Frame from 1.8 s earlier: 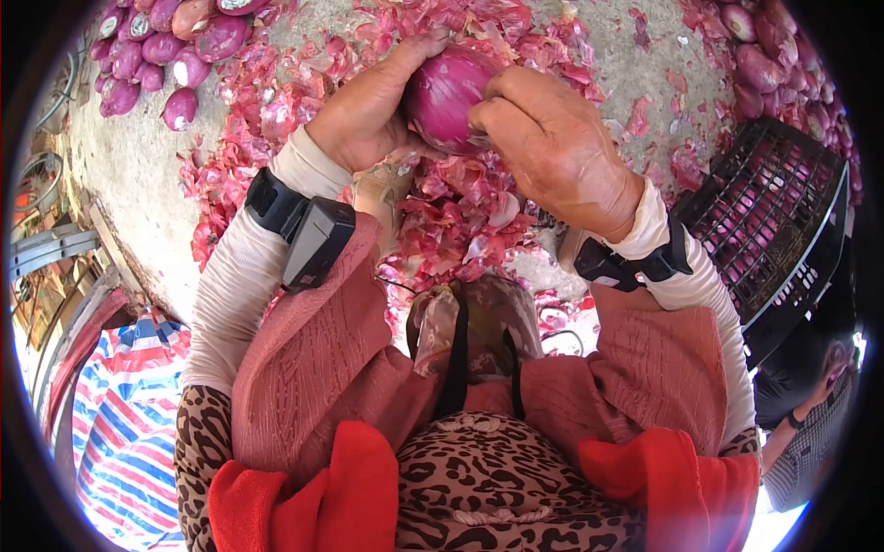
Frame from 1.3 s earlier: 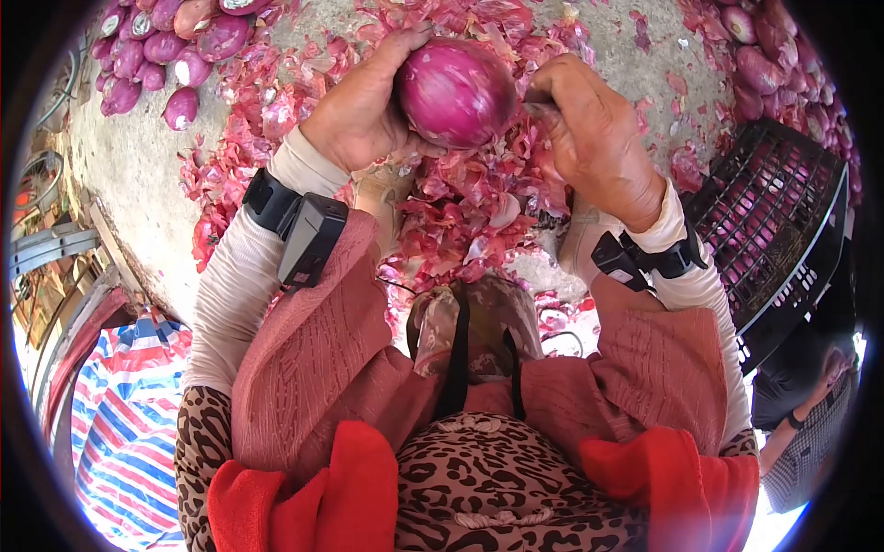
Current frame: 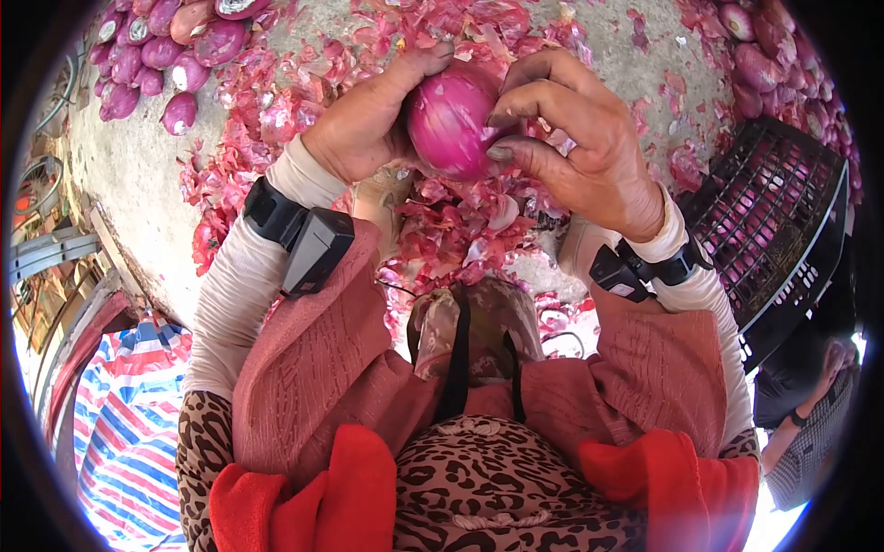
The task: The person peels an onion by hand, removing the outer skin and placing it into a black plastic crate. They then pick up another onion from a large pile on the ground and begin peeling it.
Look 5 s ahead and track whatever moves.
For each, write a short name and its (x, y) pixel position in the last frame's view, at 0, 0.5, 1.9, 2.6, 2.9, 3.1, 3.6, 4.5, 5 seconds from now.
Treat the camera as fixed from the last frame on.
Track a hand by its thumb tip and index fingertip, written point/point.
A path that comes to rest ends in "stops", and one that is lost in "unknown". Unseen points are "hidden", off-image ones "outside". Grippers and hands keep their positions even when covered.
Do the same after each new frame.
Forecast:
large red onion: (453, 120) (457, 122) (455, 125) (456, 109) (457, 107) (455, 108) (454, 102) (450, 106) (449, 107)
left hand: (432, 51)/(473, 71) (440, 52)/(471, 74) (437, 54)/(474, 78) (414, 44)/(458, 60) (412, 37)/(467, 54) (414, 38)/(466, 56) (408, 33)/(472, 60) (410, 39)/(456, 56) (413, 44)/(459, 58)
right hand: (505, 150)/(499, 111) (514, 139)/(515, 116) (513, 134)/(507, 116) (555, 104)/(547, 93) (529, 132)/(528, 69) (512, 152)/(487, 101) (521, 148)/(493, 124) (515, 149)/(486, 127) (514, 153)/(485, 130)

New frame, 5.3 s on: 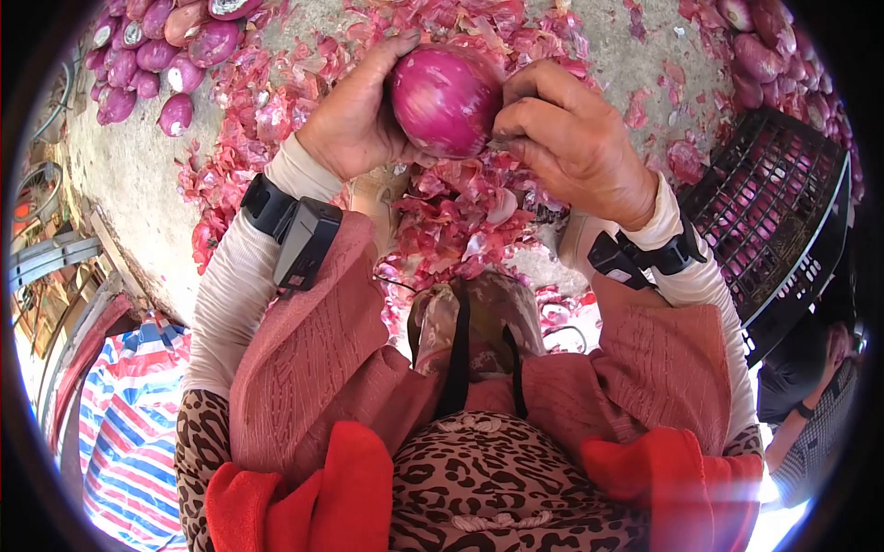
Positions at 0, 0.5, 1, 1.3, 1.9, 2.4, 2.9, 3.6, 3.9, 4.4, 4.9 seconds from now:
large red onion: (446, 99) (446, 102) (452, 100) (447, 105) (446, 112) (448, 114) (447, 105) (442, 99) (442, 95) (453, 96) (484, 59)
left hand: (407, 39)/(455, 49) (411, 40)/(459, 52) (409, 37)/(455, 51) (410, 43)/(458, 58) (413, 47)/(462, 67) (416, 49)/(462, 71) (410, 42)/(457, 61) (398, 38)/(443, 45) (380, 34)/(449, 54) (383, 25)/(450, 33) (462, 75)/(461, 14)
right hand: (511, 146)/(501, 127) (503, 145)/(484, 120) (529, 127)/(517, 107) (510, 143)/(477, 118) (505, 156)/(496, 126) (503, 155)/(487, 129) (511, 162)/(513, 148) (531, 139)/(525, 109) (521, 144)/(514, 128) (485, 177)/(493, 34) (481, 145)/(542, 16)

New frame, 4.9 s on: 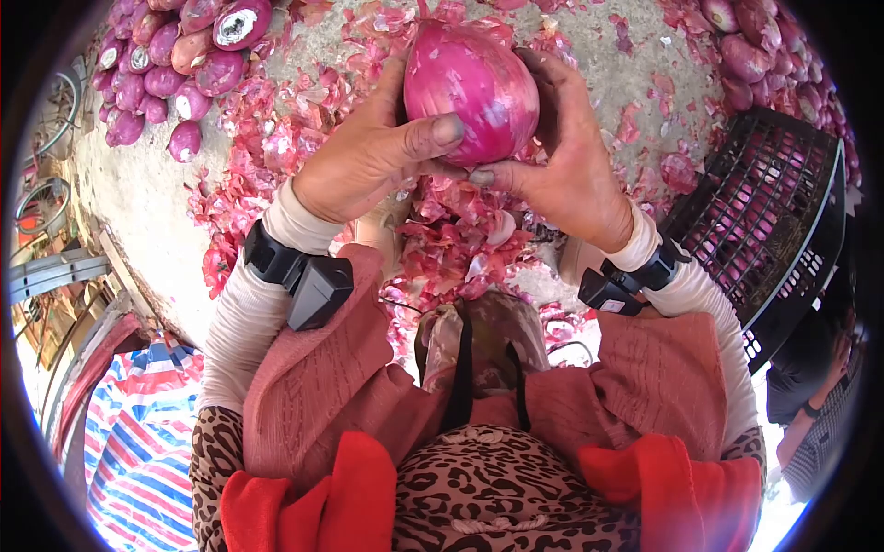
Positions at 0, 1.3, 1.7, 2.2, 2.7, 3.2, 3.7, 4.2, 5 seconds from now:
large red onion: (470, 94) (437, 153) (436, 159) (438, 167) (434, 170) (438, 175) (437, 174) (440, 179) (433, 172)
left hand: (447, 115)/(448, 50) (409, 192)/(441, 85) (415, 195)/(444, 93) (419, 193)/(454, 98) (413, 196)/(448, 102) (420, 194)/(457, 110) (422, 195)/(448, 107) (439, 204)/(456, 114) (404, 177)/(450, 112)
right hand: (471, 174)/(523, 46) (497, 195)/(484, 118) (498, 198)/(484, 124) (503, 187)/(488, 125) (499, 184)/(487, 143) (494, 192)/(480, 140) (499, 186)/(488, 148) (502, 169)/(498, 151) (528, 170)/(514, 156)

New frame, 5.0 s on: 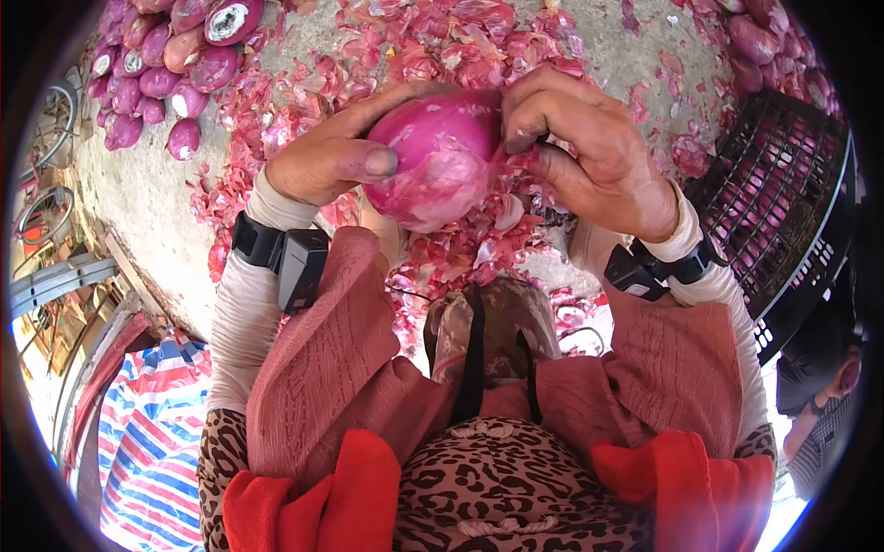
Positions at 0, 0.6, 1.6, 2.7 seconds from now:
large red onion: (432, 157) (408, 132) (437, 111) (441, 96)
left hand: (398, 164)/(449, 94) (332, 118)/(406, 66) (423, 137)/(424, 49) (455, 131)/(430, 48)
right hand: (534, 153)/(518, 137) (523, 193)/(499, 161) (500, 156)/(508, 106) (508, 125)/(508, 101)

